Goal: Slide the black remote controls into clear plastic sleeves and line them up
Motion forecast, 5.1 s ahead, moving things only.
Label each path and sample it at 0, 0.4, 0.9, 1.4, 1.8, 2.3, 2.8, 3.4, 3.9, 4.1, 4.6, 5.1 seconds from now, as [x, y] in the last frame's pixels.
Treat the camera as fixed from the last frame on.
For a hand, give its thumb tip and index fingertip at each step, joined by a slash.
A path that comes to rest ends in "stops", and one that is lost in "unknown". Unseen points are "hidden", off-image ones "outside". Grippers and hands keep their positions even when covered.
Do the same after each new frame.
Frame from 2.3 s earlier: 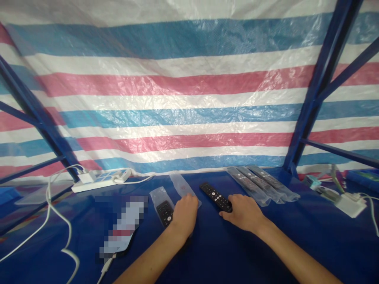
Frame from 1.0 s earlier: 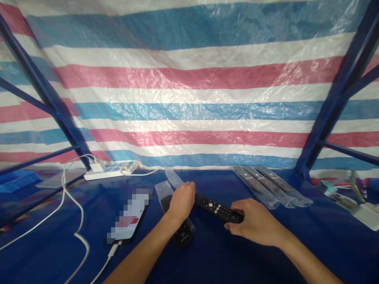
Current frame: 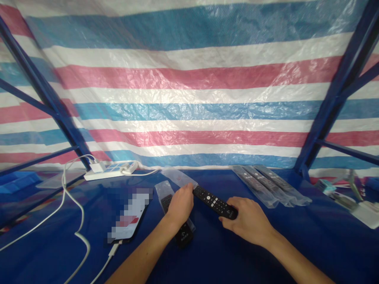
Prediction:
black remote control: [214, 203] [215, 205] [213, 206] [210, 198] [207, 199] [209, 200] [211, 202] [211, 202] [222, 191] [229, 184] [236, 185] [236, 185]
clear plastic sleeve: [179, 178] [176, 179] [177, 181] [196, 182] [192, 184] [206, 196] [214, 205] [209, 200] [220, 190] [229, 184] [236, 187] [236, 187]
black remote control: [181, 228] [181, 228] [181, 228] [181, 228] [181, 228] [181, 228] [181, 228] [181, 228] [181, 228] [181, 228] [174, 221] [171, 218]
clear plastic sleeve: [166, 197] [166, 197] [166, 197] [166, 197] [166, 197] [166, 197] [166, 197] [166, 197] [166, 197] [166, 197] [166, 197] [155, 200]
left hand: [190, 190]/[193, 192] [193, 191]/[197, 193] [193, 190]/[195, 194] [209, 205]/[215, 207] [205, 195]/[208, 202] [221, 213]/[224, 221] [210, 223]/[213, 220] [178, 216]/[180, 219] [175, 215]/[173, 226] [174, 214]/[172, 225] [167, 213]/[168, 222] [163, 213]/[165, 221]
right hand: [224, 216]/[232, 218] [223, 217]/[229, 216] [224, 218]/[227, 215] [219, 213]/[226, 215] [219, 214]/[221, 214] [222, 210]/[229, 218] [234, 205]/[228, 203] [214, 208]/[222, 209] [223, 194]/[231, 196] [231, 188]/[239, 191] [215, 194]/[225, 194] [178, 230]/[185, 232]

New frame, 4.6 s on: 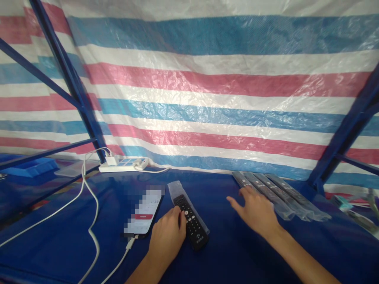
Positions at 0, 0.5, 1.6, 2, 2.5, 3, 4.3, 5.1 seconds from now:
black remote control: [191, 221] [187, 218] [223, 200] [225, 201] [225, 201] [225, 201] [227, 214] [218, 208]
clear plastic sleeve: [185, 202] [178, 198] [188, 207] [190, 210] [190, 211] [193, 207] [193, 184] [199, 189]
left hand: [182, 212]/[181, 221] [177, 212]/[179, 220] [192, 234]/[192, 238] [192, 232]/[195, 242] [193, 235]/[196, 240] [182, 233]/[189, 233] [200, 193]/[199, 198] [213, 203]/[214, 207]
right hand: [230, 198]/[239, 199] [193, 231]/[199, 233] [226, 211]/[235, 213] [206, 236]/[208, 227] [208, 230]/[208, 240] [210, 221]/[211, 225] [239, 227]/[246, 226] [223, 220]/[229, 217]

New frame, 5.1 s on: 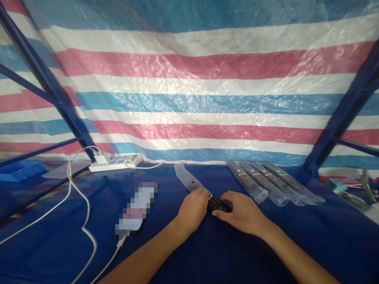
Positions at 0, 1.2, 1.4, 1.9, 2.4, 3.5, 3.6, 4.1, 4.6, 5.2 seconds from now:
black remote control: [211, 200] [206, 199] [206, 198] [207, 195] [206, 195] [234, 180] stops
clear plastic sleeve: [191, 182] [196, 188] [203, 193] [208, 197] [204, 193] [236, 183] [236, 183] [236, 183] [236, 183] [235, 178]
left hand: [206, 195]/[208, 199] [213, 209]/[215, 215] [220, 215]/[222, 222] [236, 241]/[230, 237] [245, 281]/[228, 264] [241, 262]/[227, 256] [240, 261]/[227, 255] [239, 259]/[227, 252] [238, 257]/[227, 252] [238, 253]/[226, 250]
right hand: [216, 211]/[223, 208] [217, 211]/[228, 216] [223, 209]/[226, 214] [229, 200]/[227, 201] [208, 204]/[217, 202] [217, 203]/[220, 205] [218, 202]/[220, 205] [218, 202]/[219, 202] [218, 203]/[219, 203] [238, 188]/[241, 189]

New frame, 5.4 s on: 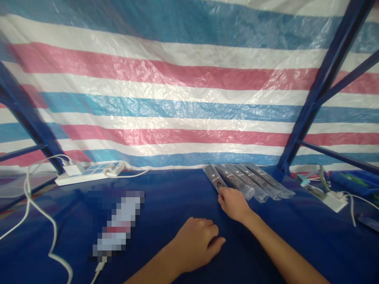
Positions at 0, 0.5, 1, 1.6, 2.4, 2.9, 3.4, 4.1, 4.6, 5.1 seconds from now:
black remote control: [234, 181] [234, 181] [234, 181] [234, 181] [234, 181] [234, 181] [234, 181] [234, 181] [234, 180] [213, 196]
clear plastic sleeve: [236, 182] [236, 182] [236, 182] [236, 182] [236, 182] [236, 182] [236, 182] [236, 182] [235, 181] [212, 196]
black remote control: [217, 181] [191, 205] [196, 208] [199, 206] [199, 206] [212, 185] [183, 213] [169, 224] [172, 227] [172, 227]
clear plastic sleeve: [217, 182] [192, 206] [198, 211] [197, 203] [179, 178] [183, 184] [173, 224] [162, 218] stops
left hand: [221, 236]/[211, 241] [176, 183]/[174, 186] [174, 183]/[177, 182] [178, 173]/[180, 174] [167, 139]/[166, 140] [161, 147]/[159, 152] [167, 186]/[168, 190] [163, 185]/[164, 189] [165, 179]/[166, 179] [196, 185]/[195, 182]
right hand: [221, 194]/[220, 198] [198, 218]/[204, 226] [208, 201]/[214, 211] [211, 198]/[218, 209] [206, 223]/[213, 219] [216, 198]/[224, 203] [190, 227]/[200, 230] [170, 238]/[183, 236] [237, 187]/[241, 187] [218, 208]/[223, 217]

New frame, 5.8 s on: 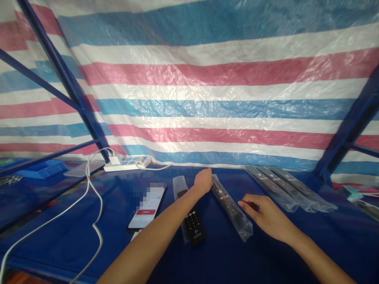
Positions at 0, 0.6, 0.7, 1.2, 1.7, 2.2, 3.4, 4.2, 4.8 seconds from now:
black remote control: [230, 207] [227, 202] [229, 203] [225, 189] [225, 190] [243, 186] [215, 210] stops
clear plastic sleeve: [232, 208] [229, 203] [231, 204] [224, 182] [225, 175] [215, 150] [204, 200] stops
black remote control: [270, 187] [270, 187] [270, 187] [270, 187] [270, 187] [270, 187] [268, 184] [242, 194] [240, 205]
clear plastic sleeve: [272, 189] [272, 189] [272, 189] [272, 189] [272, 189] [272, 189] [269, 185] [242, 194] [242, 207]
left hand: [209, 177]/[211, 175] [210, 176]/[214, 173] [210, 170]/[214, 168] [217, 145]/[216, 150] [221, 136]/[220, 142] [190, 121]/[189, 129] [199, 168]/[198, 171] [222, 176]/[221, 176] [218, 177]/[219, 178]
right hand: [239, 199]/[247, 214] [241, 198]/[251, 212] [243, 196]/[253, 211] [230, 213]/[239, 210] [224, 210]/[232, 210] [245, 200]/[254, 207] [273, 194]/[277, 198] [247, 213]/[250, 225] [244, 204]/[257, 218]

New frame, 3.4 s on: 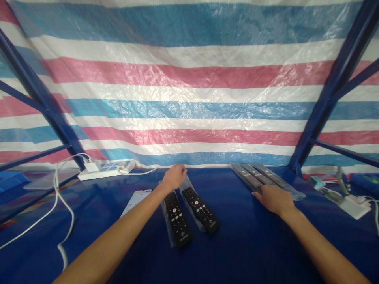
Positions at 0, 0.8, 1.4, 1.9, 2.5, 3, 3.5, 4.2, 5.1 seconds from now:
black remote control: [250, 181] [226, 192] [226, 202] [228, 204] [225, 194] [225, 192] [245, 175] [222, 204] [222, 204]
clear plastic sleeve: [251, 181] [226, 192] [227, 204] [230, 206] [220, 178] [209, 149] [216, 195] [209, 192] [211, 197]
black remote in plastic sleeve: [265, 178] [265, 178] [265, 178] [265, 178] [265, 178] [265, 178] [265, 178] [265, 178] [250, 185]
left hand: [186, 169]/[185, 173] [209, 176]/[208, 176] [205, 177]/[206, 178] [209, 178]/[209, 181] [210, 140]/[209, 144] [205, 116]/[206, 119] [202, 160]/[202, 164] [201, 166]/[199, 167] [220, 173]/[219, 172]
right hand: [255, 189]/[258, 193] [232, 209]/[234, 221] [229, 201]/[241, 213] [232, 197]/[245, 208] [232, 199]/[241, 203] [231, 209]/[237, 210] [245, 189]/[253, 196] [245, 187]/[255, 188] [249, 202]/[251, 210]

